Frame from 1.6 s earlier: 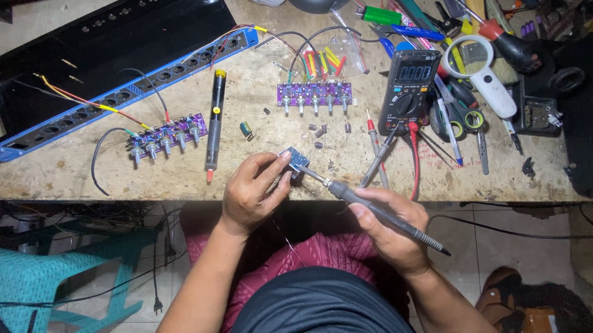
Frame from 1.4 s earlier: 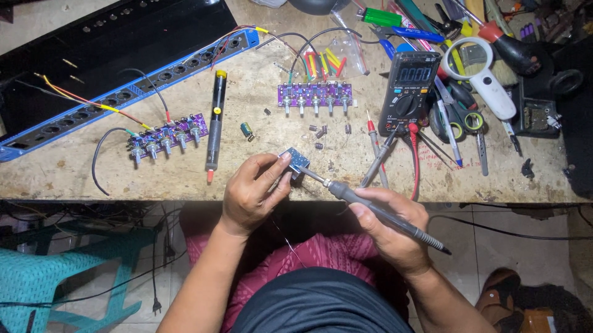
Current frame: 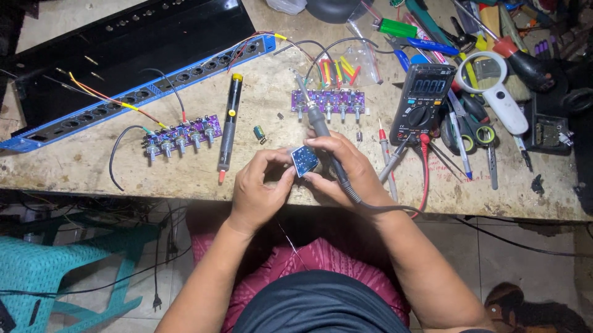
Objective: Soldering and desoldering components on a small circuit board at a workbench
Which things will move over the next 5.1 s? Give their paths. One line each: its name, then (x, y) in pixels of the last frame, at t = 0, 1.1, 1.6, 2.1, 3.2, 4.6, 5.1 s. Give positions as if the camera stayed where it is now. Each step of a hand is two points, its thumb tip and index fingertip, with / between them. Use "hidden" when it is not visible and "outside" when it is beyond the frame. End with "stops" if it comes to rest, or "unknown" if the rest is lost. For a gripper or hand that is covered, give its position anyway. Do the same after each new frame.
grey-handled soldering iron: (327, 146) (380, 152) (433, 178) (427, 192) (376, 163) stops
black and yellow desoldering pump: (229, 128) (229, 128) (229, 128) (229, 128) (272, 150) (199, 163) (226, 170)
left hand: (295, 168)/(285, 158) (304, 173)/(291, 141) (290, 179)/(267, 152) (305, 189)/(273, 160) (301, 180)/(272, 158) (199, 166)/(209, 147) (237, 173)/(242, 156)
right hand: (307, 175)/(307, 142) (347, 179)/(356, 152) (399, 203)/(422, 181) (409, 206)/(416, 186) (390, 157)/(380, 159) (377, 159)/(373, 160) (386, 156)/(381, 157)

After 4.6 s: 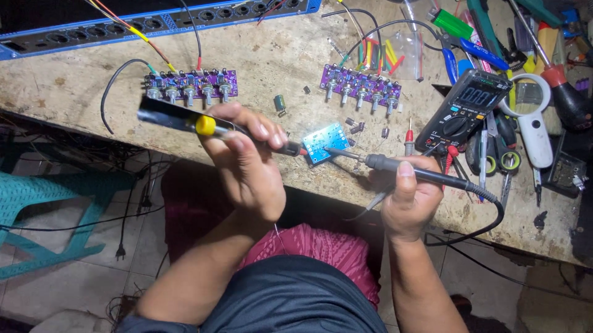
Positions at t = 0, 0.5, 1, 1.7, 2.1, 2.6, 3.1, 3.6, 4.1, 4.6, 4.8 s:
black and yellow desoldering pump: (227, 130) (255, 145) (263, 138) (209, 122) (250, 130) (262, 131) (225, 140) (233, 127) (253, 124) stops
left hand: (228, 135)/(238, 113) (268, 152)/(274, 132) (277, 141)/(279, 126) (213, 119)/(240, 133) (262, 128)/(263, 121) (277, 129)/(277, 117) (190, 161)/(257, 154) (244, 130)/(246, 111) (271, 123)/(264, 104) (275, 120)/(270, 105) (268, 119)/(269, 107)

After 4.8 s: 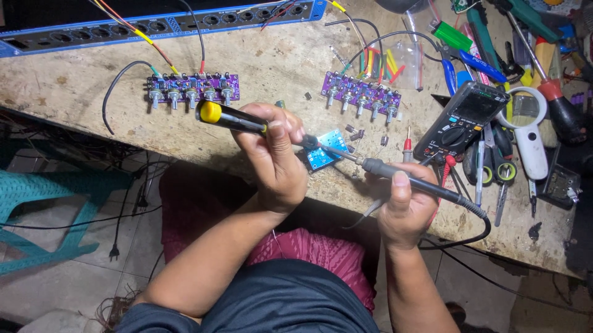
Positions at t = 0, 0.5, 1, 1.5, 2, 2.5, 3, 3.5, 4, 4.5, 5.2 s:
black and yellow desoldering pump: (259, 127) (226, 128) (262, 122) (267, 122) (247, 144) (255, 115) (265, 116) (225, 143) (231, 132) (251, 132) (228, 146)
left hand: (272, 124)/(272, 111) (230, 120)/(258, 145) (279, 123)/(273, 103) (284, 119)/(280, 104) (222, 170)/(276, 161) (269, 114)/(261, 96) (284, 114)/(277, 99) (175, 164)/(255, 157) (248, 131)/(240, 112) (268, 129)/(258, 113) (201, 155)/(260, 166)
right hand: (406, 173)/(400, 170) (402, 171)/(396, 168) (406, 172)/(400, 169) (410, 173)/(403, 171) (409, 172)/(403, 170) (408, 171)/(401, 169) (408, 173)/(402, 170) (396, 172)/(391, 168) stops

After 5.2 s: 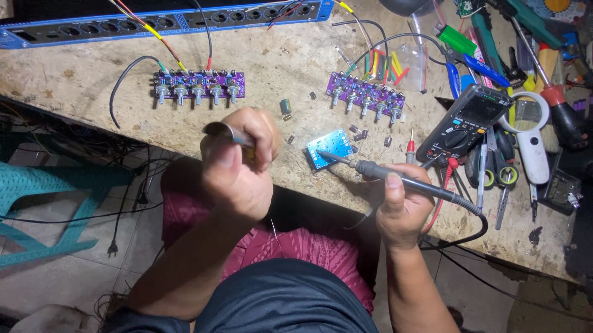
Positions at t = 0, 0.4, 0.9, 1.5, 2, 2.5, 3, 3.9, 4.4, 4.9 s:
black and yellow desoldering pump: (237, 141) (241, 126) (261, 124) (246, 135) (246, 128) (264, 131) (260, 130) (265, 134) (270, 131) (248, 130)
left hand: (212, 148)/(267, 162) (250, 130)/(252, 106) (279, 122)/(268, 105) (250, 129)/(273, 134) (243, 128)/(266, 119) (281, 129)/(267, 111) (274, 129)/(272, 118) (282, 137)/(269, 109) (286, 132)/(275, 112) (262, 134)/(255, 109)
right hand: (398, 175)/(395, 169) (391, 174)/(389, 168) (393, 175)/(390, 169) (409, 176)/(401, 172) (398, 176)/(391, 173) (400, 178)/(394, 173) (404, 177)/(397, 173) (402, 179)/(394, 176) (406, 179)/(398, 176) (413, 177)/(403, 176)

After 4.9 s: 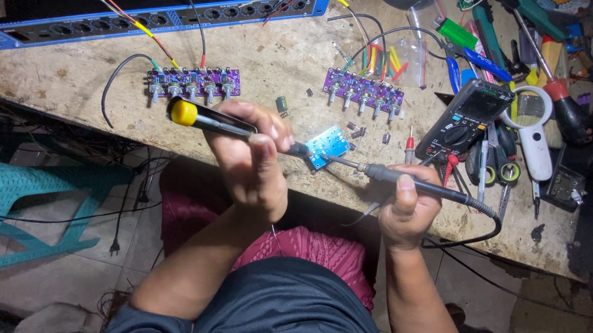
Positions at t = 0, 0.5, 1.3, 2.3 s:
grey-handled soldering iron: (396, 178) (389, 178) (389, 178) outside
black and yellow desoldering pump: (239, 130) (230, 131) (264, 126) (273, 108)
left hand: (253, 135)/(246, 108) (230, 124)/(252, 134) (281, 124)/(272, 106) (306, 112)/(315, 86)
right hand: (411, 176)/(402, 174) (397, 176)/(393, 173) (402, 177)/(395, 173) outside

